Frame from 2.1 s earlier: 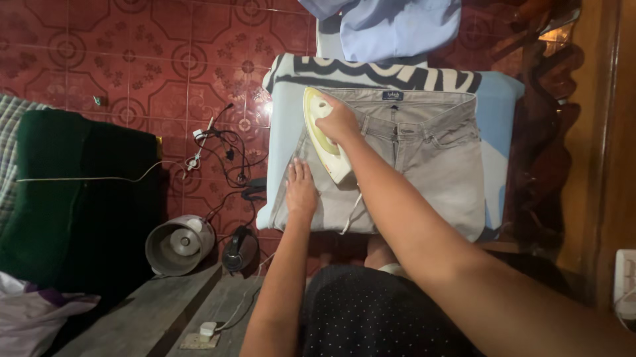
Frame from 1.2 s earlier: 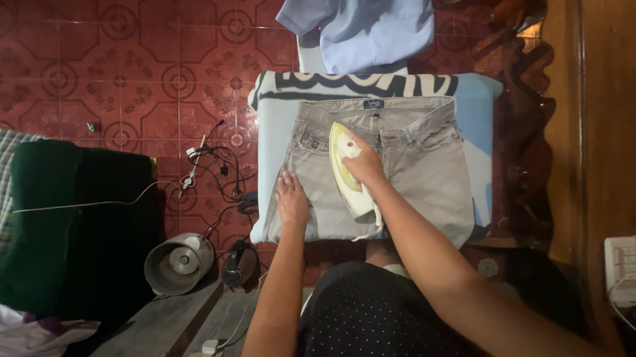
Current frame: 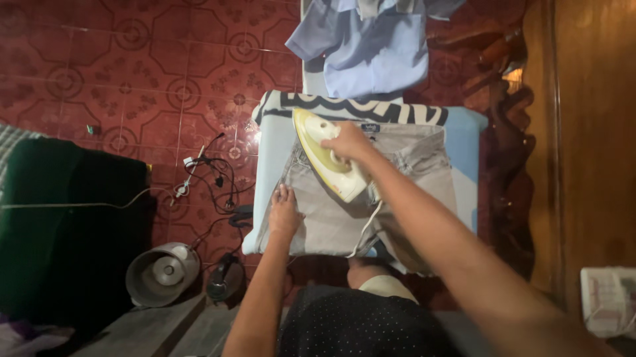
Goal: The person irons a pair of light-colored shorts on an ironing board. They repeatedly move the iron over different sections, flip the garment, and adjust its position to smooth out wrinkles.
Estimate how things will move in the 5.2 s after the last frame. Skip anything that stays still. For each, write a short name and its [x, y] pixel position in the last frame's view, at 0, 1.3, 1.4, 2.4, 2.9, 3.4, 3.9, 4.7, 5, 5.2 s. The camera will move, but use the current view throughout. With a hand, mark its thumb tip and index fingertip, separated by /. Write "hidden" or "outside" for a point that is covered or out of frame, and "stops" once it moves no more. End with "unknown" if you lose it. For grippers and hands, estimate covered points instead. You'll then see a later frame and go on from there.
white and yellow iron: [331, 157] [341, 136] [348, 139] [345, 133] [343, 130] [350, 135] [347, 132] [350, 138] stops
left hand: [303, 216]/[290, 187] [291, 173]/[288, 177] [292, 173]/[289, 178] [291, 174]/[288, 178] [291, 174]/[287, 179] [289, 175]/[287, 178] [287, 176]/[286, 179] [291, 176]/[289, 180] stops
right hand: [324, 144]/[328, 136] [328, 143]/[322, 124] [337, 146]/[329, 126] [338, 144]/[326, 126] [332, 137]/[325, 117] [339, 142]/[332, 122] [338, 139]/[329, 120] [344, 153]/[327, 138] [339, 155]/[325, 138] [344, 157]/[326, 142]

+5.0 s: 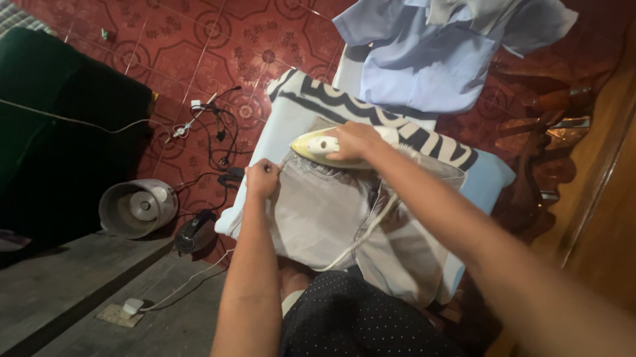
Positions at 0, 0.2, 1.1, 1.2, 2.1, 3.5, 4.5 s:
white and yellow iron: [344, 146] [346, 148] [346, 148] [344, 146] [378, 140] [341, 147] [348, 144]
left hand: [281, 166]/[274, 170] [281, 167]/[275, 170] [278, 169]/[271, 172] [277, 170]/[271, 174] [293, 175]/[292, 158] [297, 165]/[293, 153] [292, 167]/[285, 168]
right hand: [332, 161]/[323, 138] [337, 164]/[324, 143] [338, 173]/[321, 153] [336, 171]/[320, 152] [374, 164]/[352, 148] [339, 175]/[321, 166] [338, 164]/[321, 157]

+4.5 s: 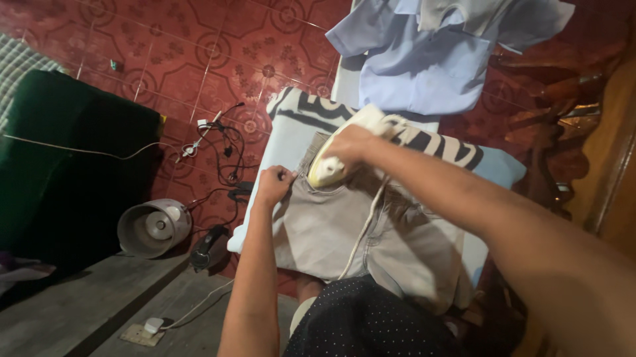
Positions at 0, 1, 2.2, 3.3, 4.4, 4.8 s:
left hand: [294, 173]/[288, 175] [290, 170]/[287, 173] [287, 170]/[283, 174] [284, 170]/[280, 174] stops
right hand: [339, 167]/[322, 162] [340, 181]/[325, 173] [348, 174]/[326, 170] [353, 168]/[336, 152] [349, 157]/[335, 137] [332, 164]/[324, 144]

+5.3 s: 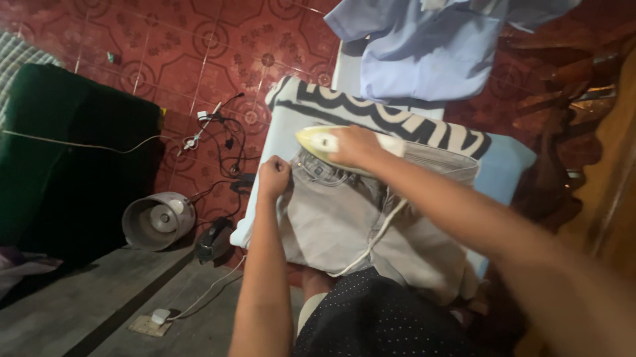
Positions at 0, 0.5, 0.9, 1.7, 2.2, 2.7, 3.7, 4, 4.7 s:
white and yellow iron: [348, 148] [349, 145] [346, 132] [345, 135] [331, 159] [325, 216] [319, 229] [301, 205] [369, 221]
left hand: [287, 163]/[284, 167] [285, 164]/[284, 165] [297, 161]/[287, 160] [298, 169]/[285, 171] [294, 186]/[279, 183] [267, 214]/[258, 218] [266, 213]/[263, 216] [266, 216]/[259, 219] [317, 227]/[308, 198]
right hand: [331, 157]/[328, 139] [335, 152]/[330, 131] [331, 136]/[330, 114] [332, 142]/[331, 119] [314, 165]/[316, 149] [303, 212]/[311, 182] [302, 226]/[307, 197] [281, 196]/[288, 169] [370, 208]/[390, 197]

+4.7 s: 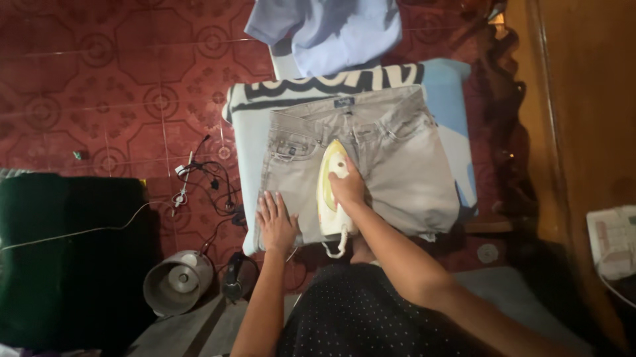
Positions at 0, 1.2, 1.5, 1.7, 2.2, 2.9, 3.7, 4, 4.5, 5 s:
white and yellow iron: [337, 188] [327, 190] [330, 198] [327, 196] [329, 202] [319, 195] [304, 196] [305, 218] [328, 223] [352, 185]
left hand: [295, 214]/[276, 192] [286, 213]/[275, 191] [285, 216]/[275, 191] [284, 215]/[274, 190] [282, 215]/[274, 191] [278, 215]/[271, 192] [270, 236]/[260, 236] [265, 234]/[260, 237] [267, 237]/[249, 224] [312, 220]/[286, 198]
right hand: [331, 176]/[347, 159] [318, 178]/[327, 156] [320, 187]/[329, 162] [319, 185]/[328, 161] [317, 195]/[323, 169] [306, 190]/[306, 164] [285, 197]/[279, 170] [287, 220]/[281, 193] [317, 218]/[319, 192] [348, 170]/[365, 154]

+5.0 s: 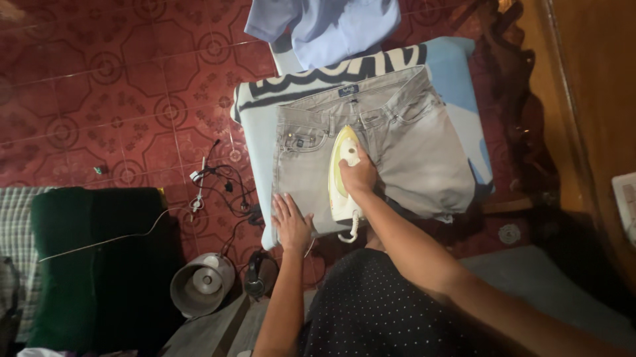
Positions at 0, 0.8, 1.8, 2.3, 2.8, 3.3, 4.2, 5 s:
white and yellow iron: [348, 176] [350, 170] [345, 174] [373, 199] [611, 132] [619, 125] [629, 120] [629, 120]
light gray shorts: [370, 154] [370, 154] [370, 154] [370, 154] [370, 154] [370, 154] [365, 145] [384, 23]
left hand: [312, 214]/[284, 194] [313, 213]/[285, 193] [302, 217]/[286, 193] [293, 197]/[260, 177] [410, 169]/[409, 138] [407, 146]/[403, 119] [279, 145]/[270, 150] outside
right hand: [343, 161]/[358, 143] [345, 154]/[360, 135] [343, 161]/[360, 144] [384, 203]/[397, 185] [612, 150]/[632, 142] [628, 123]/outside [422, 98]/[416, 97] outside

